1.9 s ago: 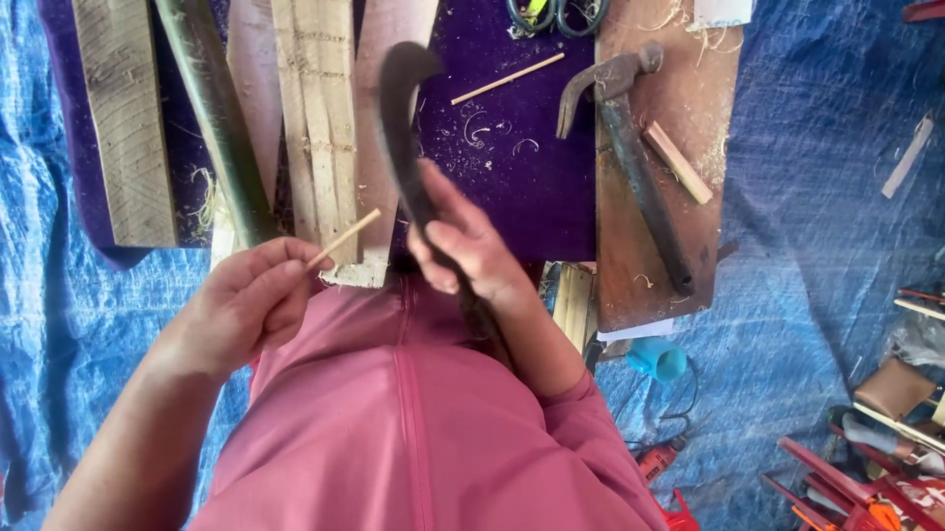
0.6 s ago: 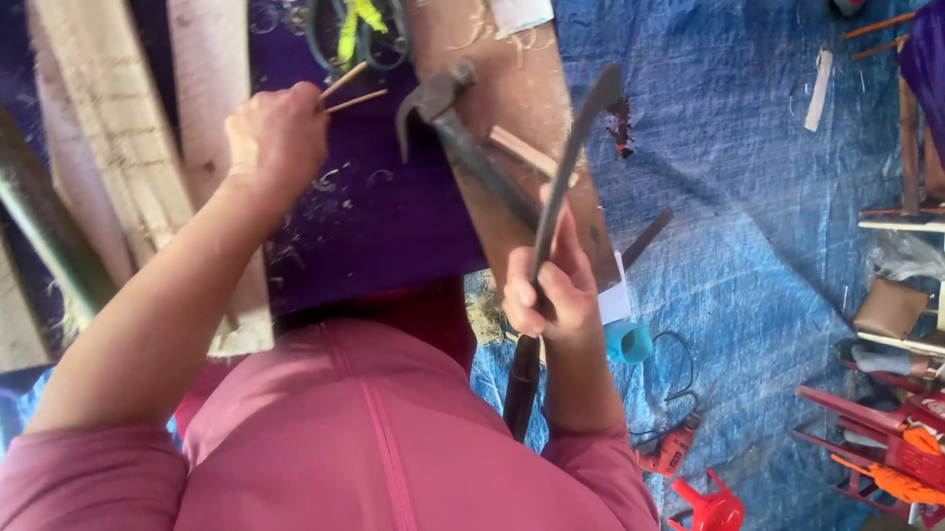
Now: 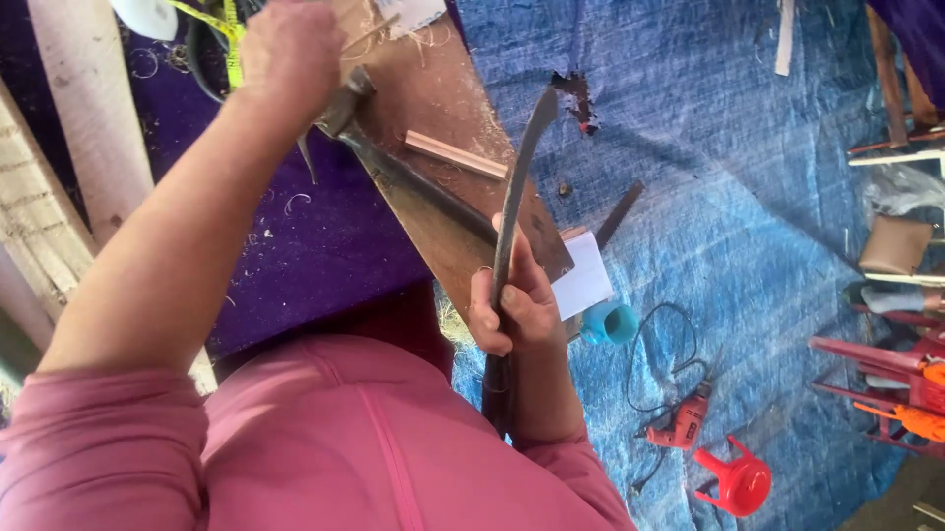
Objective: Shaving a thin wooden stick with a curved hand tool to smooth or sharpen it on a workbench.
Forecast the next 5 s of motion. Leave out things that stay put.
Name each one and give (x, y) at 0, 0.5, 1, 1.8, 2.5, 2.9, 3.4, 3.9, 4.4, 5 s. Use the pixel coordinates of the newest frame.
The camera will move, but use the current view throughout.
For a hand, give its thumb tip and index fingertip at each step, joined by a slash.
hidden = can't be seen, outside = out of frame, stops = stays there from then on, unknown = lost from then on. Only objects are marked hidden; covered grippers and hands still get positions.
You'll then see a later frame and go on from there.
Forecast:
curved billhook knife: (506, 243) (317, 279) (234, 279) (218, 293) (165, 323) (208, 289) (136, 346) (187, 301) (233, 270) (242, 270)
thin wooden stick: (203, 163) (151, 223) (162, 302) (181, 311) (150, 309) (152, 319) (179, 289) (159, 312) stops
left hand: (318, 30)/(317, 55) (186, 255)/(185, 224) (183, 294)/(176, 275) (128, 356)/(165, 356) (99, 351)/(129, 349) (116, 351)/(146, 351) (137, 346)/(140, 391) (117, 359)/(161, 348) (107, 369)/(147, 357) (128, 368)/(147, 341)
right hand: (508, 292)/(509, 220) (326, 280)/(281, 238) (255, 293)/(210, 244) (240, 311)/(202, 267) (186, 342)/(172, 254) (225, 305)/(194, 241) (165, 362)/(138, 301) (203, 318)/(178, 291) (250, 289)/(226, 240) (258, 285)/(229, 231)

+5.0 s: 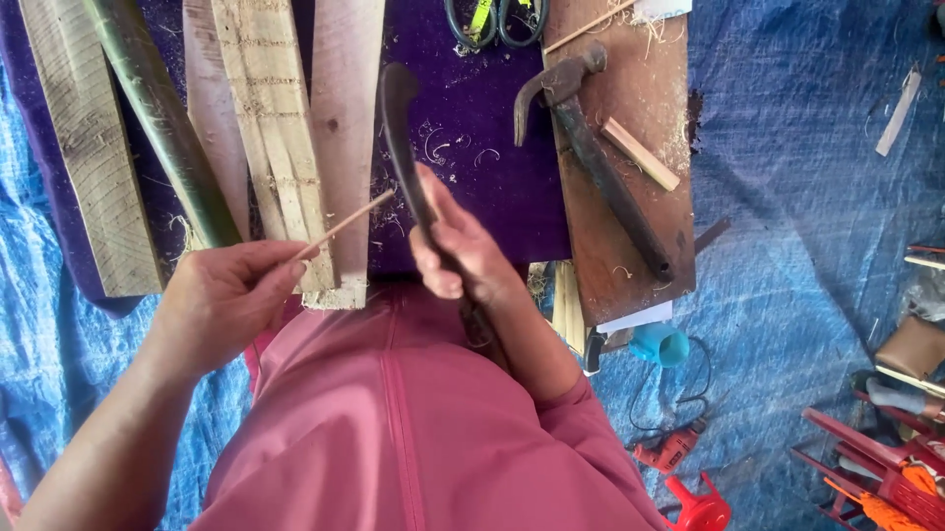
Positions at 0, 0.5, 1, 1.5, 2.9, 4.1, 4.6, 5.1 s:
curved billhook knife: (419, 209) (329, 260) (357, 235) (396, 221) (405, 219) (452, 204) (370, 234) (372, 228)
thin wooden stick: (334, 232) (357, 214) (325, 221) (329, 239) (328, 236) (298, 248) (322, 247) (322, 239)
left hand: (300, 273)/(315, 251) (311, 249)/(303, 296) (299, 246)/(319, 238) (294, 267)/(318, 263) (293, 268)/(317, 263) (248, 296)/(279, 281) (274, 290)/(306, 267) (292, 281)/(301, 256)
right hand: (434, 228)/(415, 167) (362, 281)/(320, 220) (383, 264)/(371, 179) (417, 250)/(390, 193) (425, 247)/(400, 179) (461, 212)/(438, 168) (398, 261)/(355, 211) (399, 252)/(368, 199)

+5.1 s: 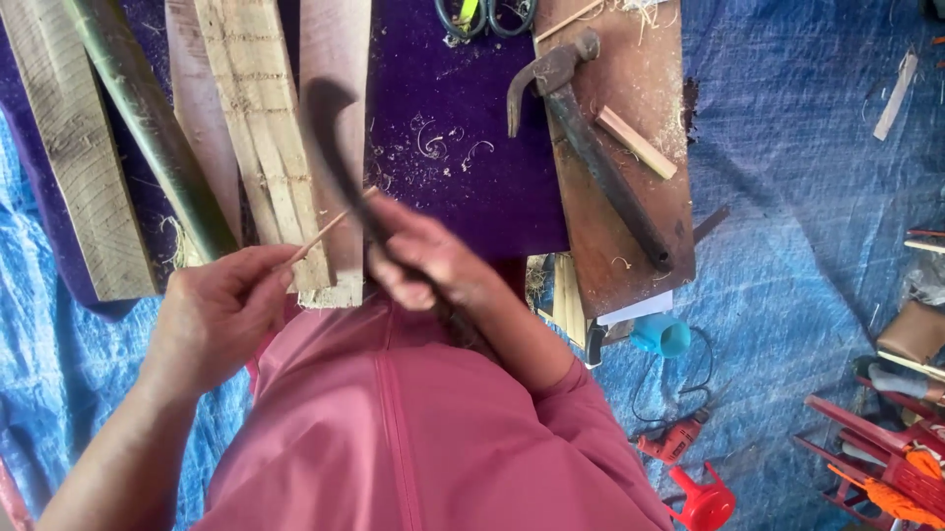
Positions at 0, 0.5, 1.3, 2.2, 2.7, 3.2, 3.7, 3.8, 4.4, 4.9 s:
curved billhook knife: (369, 224) (335, 252) (409, 214) (324, 265) (330, 260) (345, 256) (336, 263) (323, 263) (376, 232) (378, 226)
thin wooden stick: (319, 236) (338, 219) (315, 233) (330, 222) (334, 225) (341, 210) (333, 220) (328, 224) (300, 253) (310, 260)
left hand: (290, 279)/(299, 253) (293, 269)/(307, 246) (271, 266)/(284, 268) (307, 255)/(321, 279) (300, 266)/(333, 264) (293, 272)/(321, 233) (292, 274)/(330, 251) (290, 272)/(325, 257) (271, 293)/(292, 252) (271, 289)/(311, 257)
right hand: (397, 248)/(365, 195) (369, 277)/(330, 225) (420, 230)/(401, 165) (349, 297)/(349, 196) (346, 302)/(370, 186) (356, 293)/(361, 191) (349, 317)/(362, 190) (342, 310)/(356, 193) (378, 266)/(378, 183) (382, 262)/(380, 182)

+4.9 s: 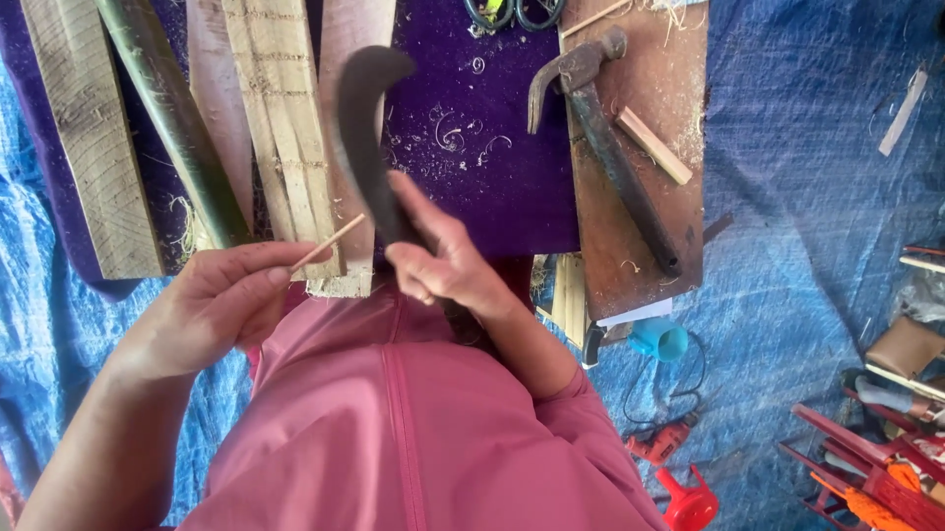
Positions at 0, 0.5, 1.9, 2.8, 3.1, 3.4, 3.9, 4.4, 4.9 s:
curved billhook knife: (388, 218) (401, 217) (323, 233) (355, 243) (335, 246) (380, 230) (326, 250) stops
thin wooden stick: (319, 249) (314, 247) (303, 193) (352, 194) (346, 209) (318, 225) (337, 209) stops
left hand: (279, 278)/(320, 247) (270, 280)/(309, 239) (263, 253)/(282, 232) (305, 235)/(330, 220) (310, 238)/(331, 243) (301, 246)/(335, 217) (306, 249)/(327, 254) (307, 244)/(325, 255) (305, 224)/(317, 255)
right hand: (392, 255)/(392, 173) (400, 249)/(402, 167) (361, 272)/(332, 186) (375, 282)/(363, 178) (364, 290)/(338, 201) (390, 270)/(380, 172) (357, 289)/(336, 190) stops

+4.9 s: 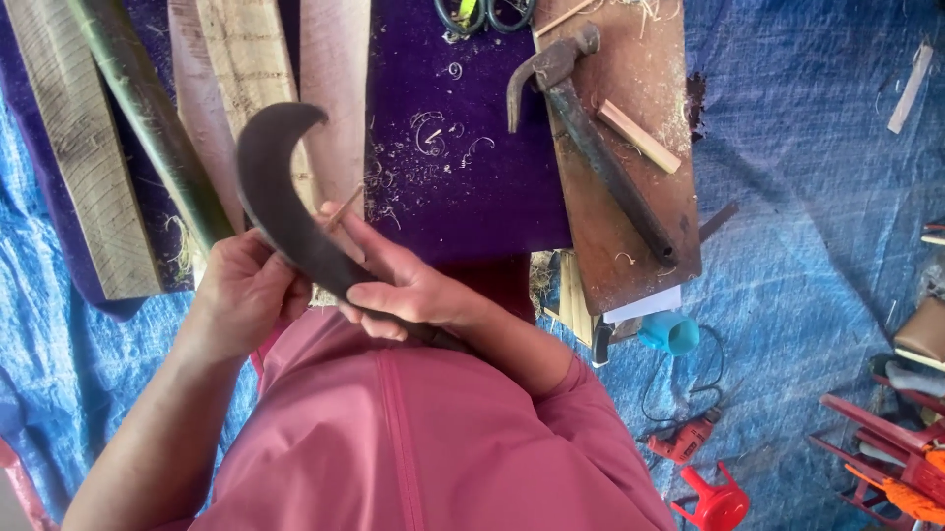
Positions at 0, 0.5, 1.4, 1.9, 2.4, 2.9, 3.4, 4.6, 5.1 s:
curved billhook knife: (320, 258) (315, 256) (372, 236) (383, 220) (323, 254) (324, 253) (342, 245) (315, 253) (302, 262)
thin wooden stick: (331, 221) (326, 218) (317, 242) (317, 241) (335, 213) (348, 205) (327, 214) (333, 218) (318, 217)
left hand: (300, 234)/(314, 265) (300, 242)/(305, 266) (302, 245)/(323, 227) (290, 264)/(323, 241) (290, 259)/(326, 240) (308, 256)/(327, 256) (290, 261)/(301, 263) (288, 270)/(297, 264) (273, 257)/(290, 277)
right hand: (348, 293)/(329, 200) (342, 287)/(321, 201) (386, 274)/(363, 186) (396, 247)/(368, 179) (351, 285)/(320, 204) (353, 287)/(319, 209) (360, 273)/(343, 188) (347, 284)/(305, 241) (332, 293)/(300, 210)

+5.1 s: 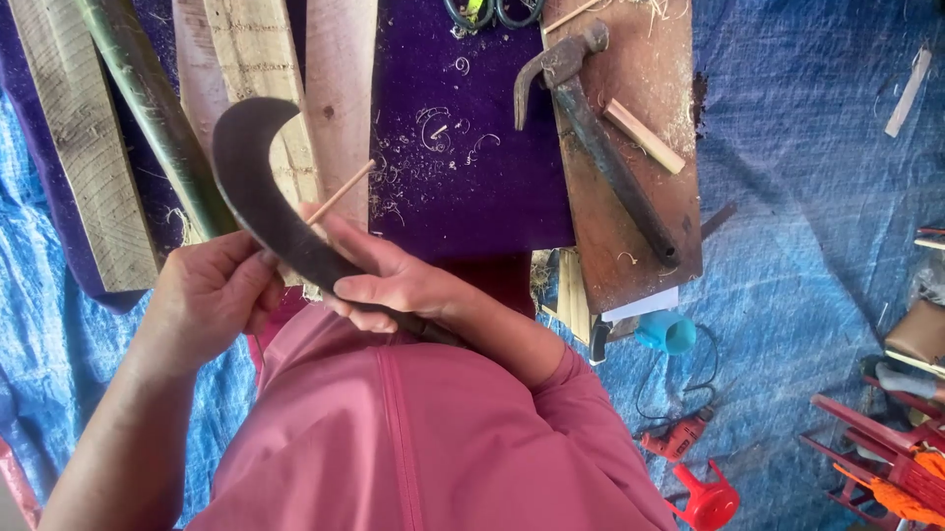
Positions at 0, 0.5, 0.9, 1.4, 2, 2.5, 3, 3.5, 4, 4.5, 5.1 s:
curved billhook knife: (306, 255) (389, 204) (315, 254) (352, 228) (402, 210) (377, 224) (353, 232) (369, 235) (405, 219) (400, 225) (381, 233)
thin wooden stick: (322, 209) (309, 228) (331, 213) (321, 217) (319, 216) (326, 208) (310, 214) (323, 221) (345, 225) (359, 200) (362, 205)
left hand: (276, 249)/(292, 270) (256, 266)/(289, 267) (289, 258)/(313, 263) (281, 263)/(301, 242) (280, 257)/(293, 236) (287, 248)/(308, 230) (271, 254)/(282, 232) (281, 260)/(296, 242) (306, 223)/(311, 216) (317, 132)/(292, 82) (341, 177)/(364, 124)
right hand: (336, 287)/(303, 202) (392, 224)/(371, 157) (342, 283)/(305, 209) (368, 252)/(331, 220) (406, 236)/(391, 157) (394, 257)/(370, 176) (376, 256)/(360, 169) (382, 265)/(371, 170) (424, 251)/(377, 198) (417, 252)/(370, 196) (404, 255)/(370, 186)

